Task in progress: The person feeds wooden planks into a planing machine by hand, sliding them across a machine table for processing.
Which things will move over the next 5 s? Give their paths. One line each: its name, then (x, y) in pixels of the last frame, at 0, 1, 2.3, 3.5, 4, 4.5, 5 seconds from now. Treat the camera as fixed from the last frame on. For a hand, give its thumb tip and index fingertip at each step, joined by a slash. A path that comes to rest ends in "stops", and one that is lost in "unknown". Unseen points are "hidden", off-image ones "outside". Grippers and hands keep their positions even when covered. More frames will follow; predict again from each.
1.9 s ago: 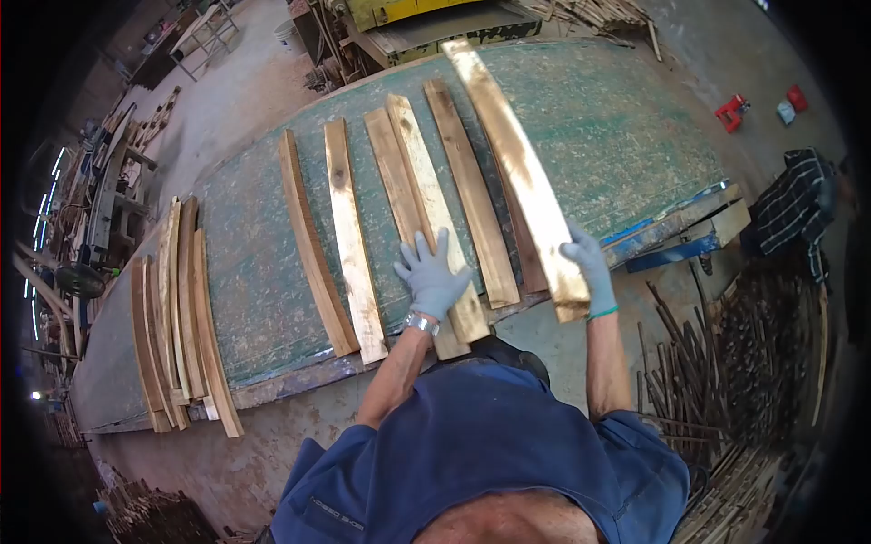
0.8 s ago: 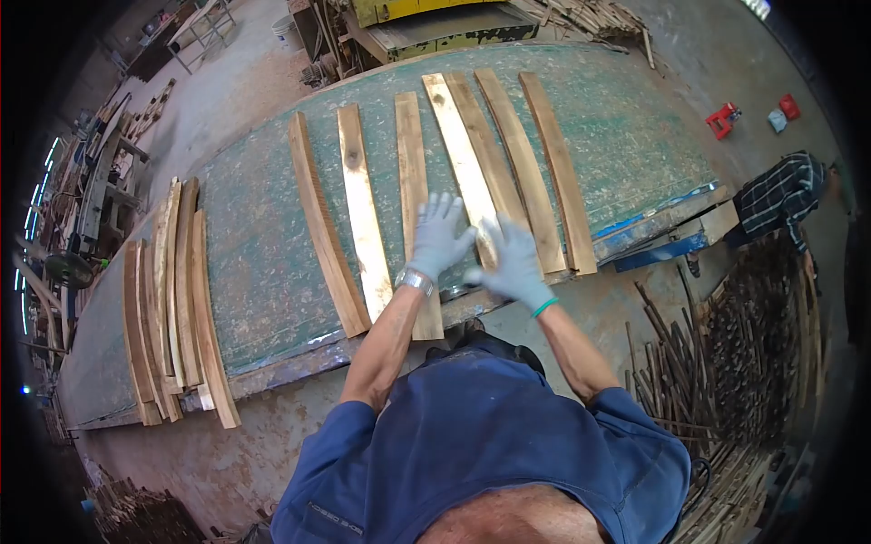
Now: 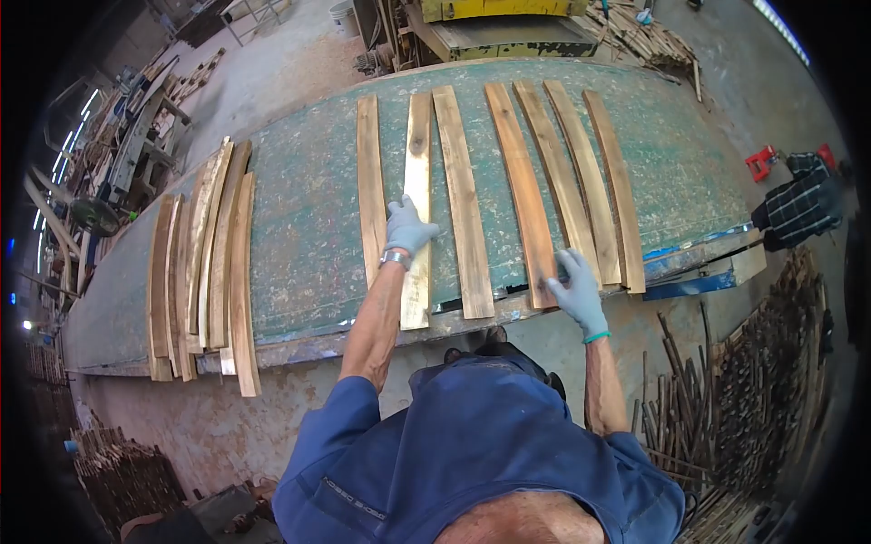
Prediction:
brown wooden plank: (370, 194) (457, 185) (568, 149) (488, 23) (479, 25) (465, 23) (462, 12)
pale plank with dark knot: (418, 201) (486, 189) (591, 155) (503, 24) (492, 24) (478, 21) (475, 10)
light tan wooden plank: (464, 200) (510, 184) (606, 155) (510, 30) (497, 28) (485, 23) (487, 8)
orange-toned wooden plank: (523, 190) (538, 179) (654, 148) (529, 29) (513, 27) (500, 24) (503, 8)
tan wooden plank: (557, 181) (564, 174) (654, 152) (540, 25) (524, 24) (512, 21) (517, 6)
pale wooden plank: (588, 177) (589, 174) (662, 151) (547, 25) (533, 22) (523, 18) (527, 5)
brown wooden plank: (618, 188) (613, 174) (670, 148) (557, 23) (542, 20) (532, 17) (537, 5)
left hand: (439, 224)/(409, 195) (473, 198)/(451, 177) (610, 280)/(592, 241) (519, 68)/(497, 50) (514, 57)/(488, 42) (500, 45)/(473, 33) (460, 185)/(431, 176)
right hand: (548, 281)/(564, 246) (615, 228)/(637, 214) (652, 267)/(660, 224) (547, 63)/(549, 46) (531, 50)/(535, 35) (517, 46)/(523, 31) (538, 152)/(535, 127)

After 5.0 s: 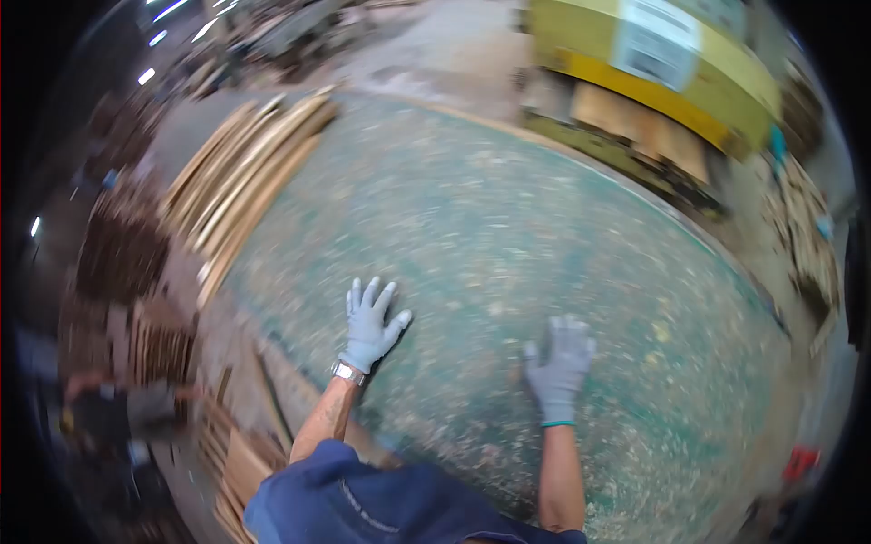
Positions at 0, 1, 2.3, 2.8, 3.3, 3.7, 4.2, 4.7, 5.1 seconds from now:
grey-brown wooden plank: hidden (329, 297) (329, 297) (329, 297) (329, 297) (329, 297) (329, 297) (329, 297) (427, 315)
glossy golden wooden plank: hidden hidden (325, 272) (378, 282) (426, 296) (426, 296) (426, 296) (426, 296) (451, 307)
long grey-brown wooden plank: hidden hidden (337, 243) (342, 246) (333, 236) (348, 271) (326, 272) (326, 272) (386, 310)
tan wooden plank: hidden hidden hidden (274, 264) (275, 264) (275, 264) (324, 203) (340, 243) (401, 285)
dark brown wooden plank: hidden hidden (347, 211) (323, 181) (320, 191) (299, 193) (297, 198) (314, 212) (375, 260)
glossy pale wooden plank: hidden hidden (329, 186) (297, 189) (269, 192) (266, 192) (279, 190) (306, 196) (357, 244)
left hand: (409, 314)/(394, 282) (237, 212)/(233, 188) (308, 230)/(309, 202) (293, 235)/(295, 194) (276, 237)/(277, 197) (277, 245)/(274, 218) (265, 212)/(259, 193) (294, 221)/(292, 205) (348, 273)/(337, 245)
right hand: (528, 347)/(557, 317) (320, 280)/(334, 266) (266, 333)/(282, 299) (320, 371)/(355, 336) (296, 312)/(325, 292) (310, 332)/(336, 318) (281, 288)/(295, 261) (295, 340)/(321, 334) (426, 416)/(456, 409)

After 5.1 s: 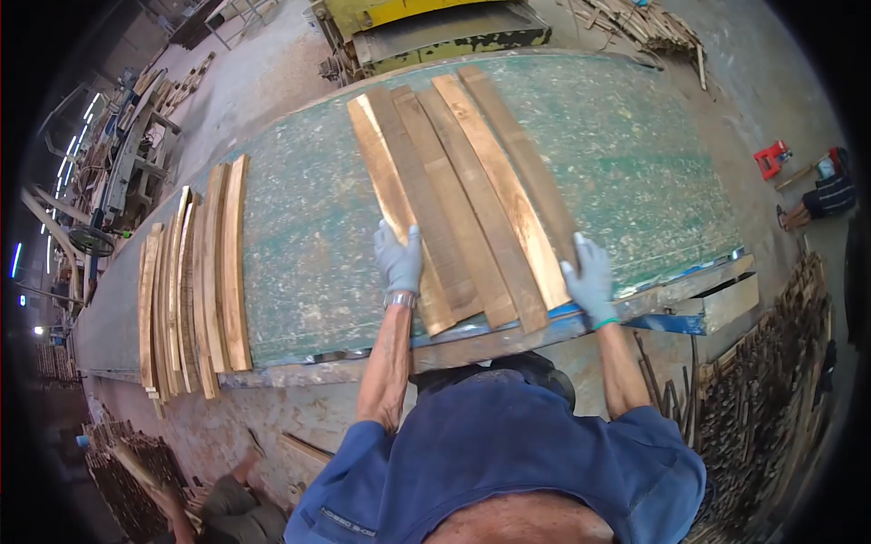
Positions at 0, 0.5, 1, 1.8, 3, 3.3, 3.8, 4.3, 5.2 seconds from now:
grey-brown wooden plank: (525, 170) (580, 151) (532, 72) (475, 23) (443, 17) (443, 17) hidden hidden hidden
glossy golden wooden plank: (505, 188) (541, 168) (502, 86) (461, 32) (429, 23) (429, 23) hidden hidden hidden
long grey-brown wooden plank: (483, 207) (533, 181) (490, 92) (447, 38) (413, 30) (413, 30) hidden hidden hidden
tan wooden plank: (455, 207) (493, 181) (461, 98) (428, 44) (398, 33) (398, 33) hidden hidden hidden
dark brown wooden plank: (423, 201) (470, 170) (440, 89) (408, 40) (382, 38) (382, 38) hidden hidden hidden
glossy pale wooden plank: (393, 207) (441, 169) (416, 90) (390, 42) (367, 43) (367, 43) hidden hidden hidden
wide golden wooden plank: hidden hidden hidden hidden hidden (192, 304) (227, 287) (292, 241) (294, 238)
dark grey-brown wooden plank: hidden hidden hidden hidden hidden (203, 254) (226, 243) (282, 198) (297, 192)
reddish wooden plank: hidden hidden hidden hidden hidden hidden (247, 259) (308, 206) (321, 196)
olive-tan wooden plank: hidden hidden hidden hidden (241, 259) (241, 259) (267, 246) (320, 195) (430, 165)
left hand: (412, 228)/(377, 221) (513, 306)/(493, 248) (482, 187)/(464, 147) (440, 78)/(426, 57) (315, 252)/(296, 247) (201, 315)/(190, 318) (219, 284)/(209, 294) (246, 257)/(236, 245) (189, 305)/(182, 294)
right hand: (569, 262)/(581, 234) (559, 313)/(570, 254) (517, 187)/(520, 143) (462, 72)/(467, 51) (393, 219)/(388, 189) (402, 214)/(396, 189) (249, 296)/(248, 261) (289, 262)/(304, 218) (427, 242)/(432, 203)

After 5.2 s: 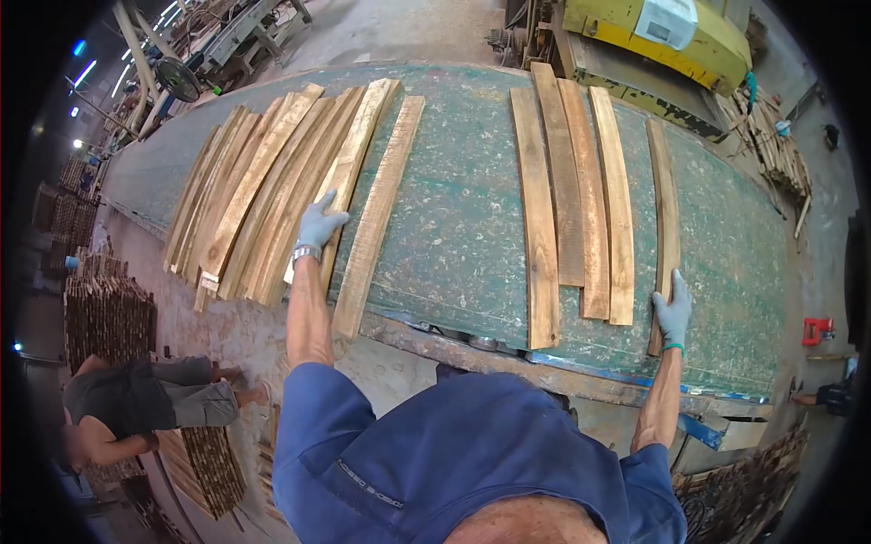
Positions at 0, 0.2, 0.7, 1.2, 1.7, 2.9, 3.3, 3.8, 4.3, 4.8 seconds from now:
wide golden wooden plank: (538, 218) (538, 218) (538, 218) (576, 248) (632, 274) (759, 306) (751, 301) (717, 260) (723, 229) (715, 178)
dark grey-brown wooden plank: (563, 177) (563, 177) (563, 177) (608, 217) (642, 226) (642, 226) (642, 226) (615, 198) (623, 178) (621, 171)
reddish wooden plank: (589, 197) (589, 197) (589, 197) (623, 248) (653, 255) (653, 255) (653, 255) (625, 226) (635, 205) (640, 183)
pale yellow wooden plank: (616, 204) (616, 204) (616, 204) (645, 258) (684, 281) (705, 287) (705, 287) (677, 257) (685, 226) (677, 175)
olive-tan wooden plank: (667, 228) (667, 227) (654, 204) (665, 250) (698, 276) (719, 291) (719, 291) (689, 262) (702, 230) (696, 177)
rough-sawn pale plank: (378, 211) (378, 211) (420, 211) (560, 231) (639, 260) (636, 259) (635, 259) (638, 229) (639, 191) (624, 150)
reddish-brown wooden plank: (347, 170) (353, 192) (395, 184) (529, 204) (601, 234) (591, 229) (596, 225) (602, 206) (607, 178) (598, 143)
left hand: (348, 210)/(335, 189) (334, 217)/(336, 213) (403, 196)/(378, 191) (547, 210)/(519, 183) (588, 380)/(609, 336) (570, 369)/(578, 309) (571, 372)/(582, 310) (592, 352)/(602, 295) (626, 330)/(627, 269) (640, 289)/(632, 239)
right hand: (657, 298)/(678, 271) (658, 297)/(676, 270) (645, 249)/(661, 239) (639, 297)/(667, 285) (670, 333)/(696, 319) (747, 393)/(734, 362) (744, 347)/(756, 338) (689, 301)/(702, 286) (651, 331)/(682, 287) (669, 285)/(692, 244)

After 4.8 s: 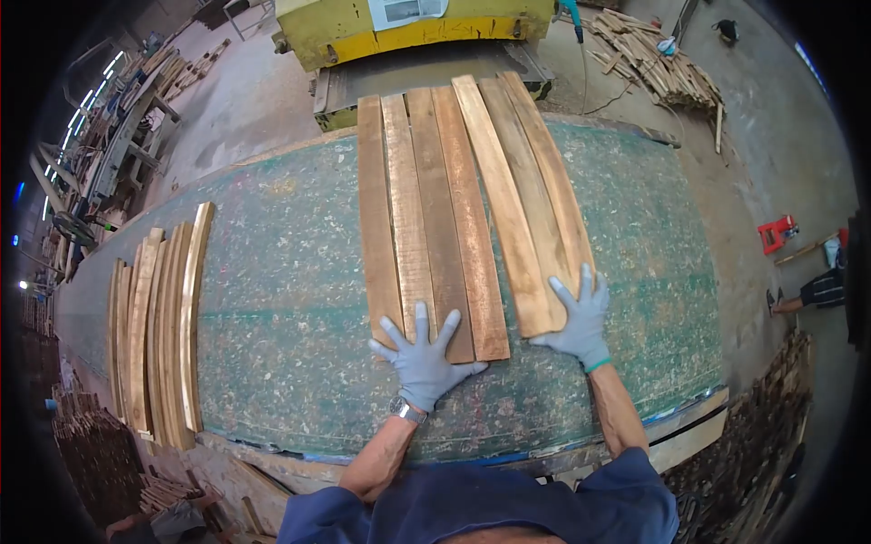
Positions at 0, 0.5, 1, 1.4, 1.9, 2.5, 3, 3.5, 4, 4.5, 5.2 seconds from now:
wide golden wooden plank: (558, 184) (503, 99) (478, 74) (470, 72) (450, 67) (450, 67) hidden hidden hidden hidden hidden
dark grey-brown wooden plank: (440, 218) (411, 128) (401, 91) (396, 82) (391, 75) (391, 75) hidden hidden hidden hidden hidden
reddish wooden plank: (471, 220) (439, 133) (424, 94) (418, 85) (406, 74) (406, 74) hidden hidden hidden hidden hidden
pale yellow wooden plank: (502, 201) (460, 119) (446, 87) (439, 82) (425, 71) (425, 71) hidden hidden hidden hidden hidden
olive-tan wooden plank: (531, 193) (484, 112) (465, 83) (457, 77) (439, 70) (439, 70) hidden hidden hidden hidden hidden
rough-sawn pale plank: (407, 211) (383, 121) (378, 88) (374, 80) (371, 79) (371, 79) hidden hidden hidden hidden hidden
reddish-brown wooden plank: (376, 215) (357, 127) (356, 93) (354, 87) (349, 85) (349, 85) hidden hidden hidden hidden hidden
light golden wooden plank: hidden hidden hidden hidden hidden hidden (170, 343) (199, 331) (241, 334) (208, 334) (208, 343)
long tan wooden plank: hidden hidden hidden hidden hidden hidden (161, 347) (198, 369) (244, 364) stops
glossy pale wooden plank: (191, 316) (191, 316) (191, 316) (191, 316) (191, 316) (191, 316) (203, 325) (265, 321) (313, 319) (310, 317) (353, 333)
left hand: (483, 365)/(454, 313) (442, 228)/(413, 182) (425, 144)/(402, 113) (418, 124)/(395, 94) (419, 131)/(398, 102) (180, 395)/(167, 391) (176, 360)/(166, 354) (218, 358)/(210, 352) (263, 362)/(243, 325) (286, 384)/(274, 349) (213, 362)/(215, 330)
right hand: (531, 339)/(550, 280) (488, 207)/(499, 164) (467, 133)/(478, 104) (456, 112)/(468, 88) (426, 133)/(437, 111) (365, 325)/(366, 291) (328, 322)/(328, 299) (251, 383)/(255, 356) (300, 414)/(315, 371) (320, 428)/(310, 389) (363, 421)/(387, 396)

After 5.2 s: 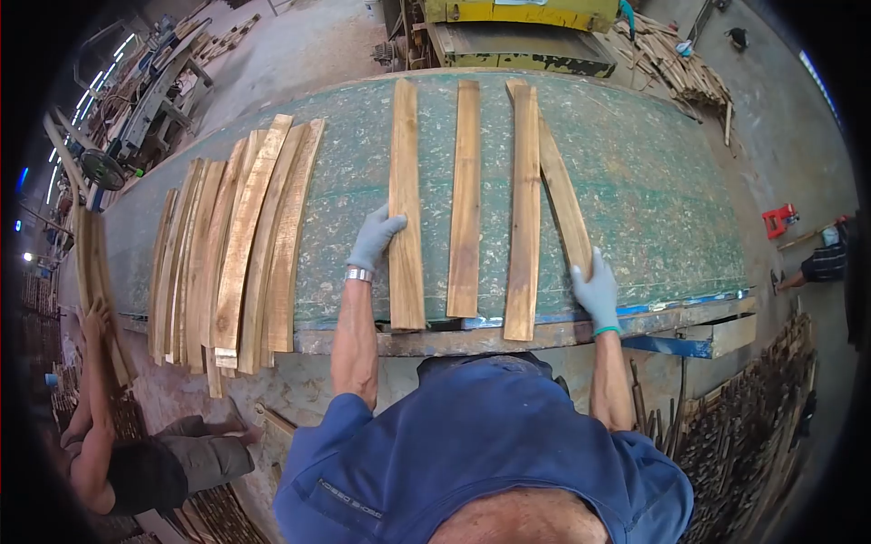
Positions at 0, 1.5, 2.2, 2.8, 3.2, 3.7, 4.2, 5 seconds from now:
light golden wooden plank: (404, 204) (452, 195) (452, 195) (457, 188) (484, 198) (493, 174) (488, 67) (472, 47)
dark-stained wooden plank: (465, 197) (465, 197) (465, 197) (465, 197) (501, 187) (533, 161) (515, 52) (493, 40)
long tan wooden plank: (524, 207) (524, 207) (524, 207) (524, 207) (529, 194) (544, 162) (523, 59) (503, 42)
glossy pale wooden plank: (565, 197) (527, 190) (527, 190) (527, 190) (550, 191) (570, 160) (541, 55) (518, 40)
orange-brown wooden plank: hidden hidden (369, 233) (428, 197) (455, 197) (466, 169) (471, 58) (458, 42)
dark brown wooden plank: hidden hidden (341, 220) (368, 217) (428, 200) (440, 168) (452, 55) (442, 41)
left hand: (410, 223)/(400, 199) (262, 241)/(235, 231) (366, 239)/(327, 218) (378, 210)/(360, 194) (440, 196)/(423, 171) (493, 305)/(480, 256) (497, 128)/(478, 95) (483, 74)/(465, 58)
right hand: (576, 270)/(595, 245) (473, 253)/(483, 219) (379, 260)/(391, 228) (421, 242)/(434, 214) (520, 309)/(546, 266) (524, 289)/(548, 244) (523, 118)/(534, 92) (501, 73)/(512, 55)

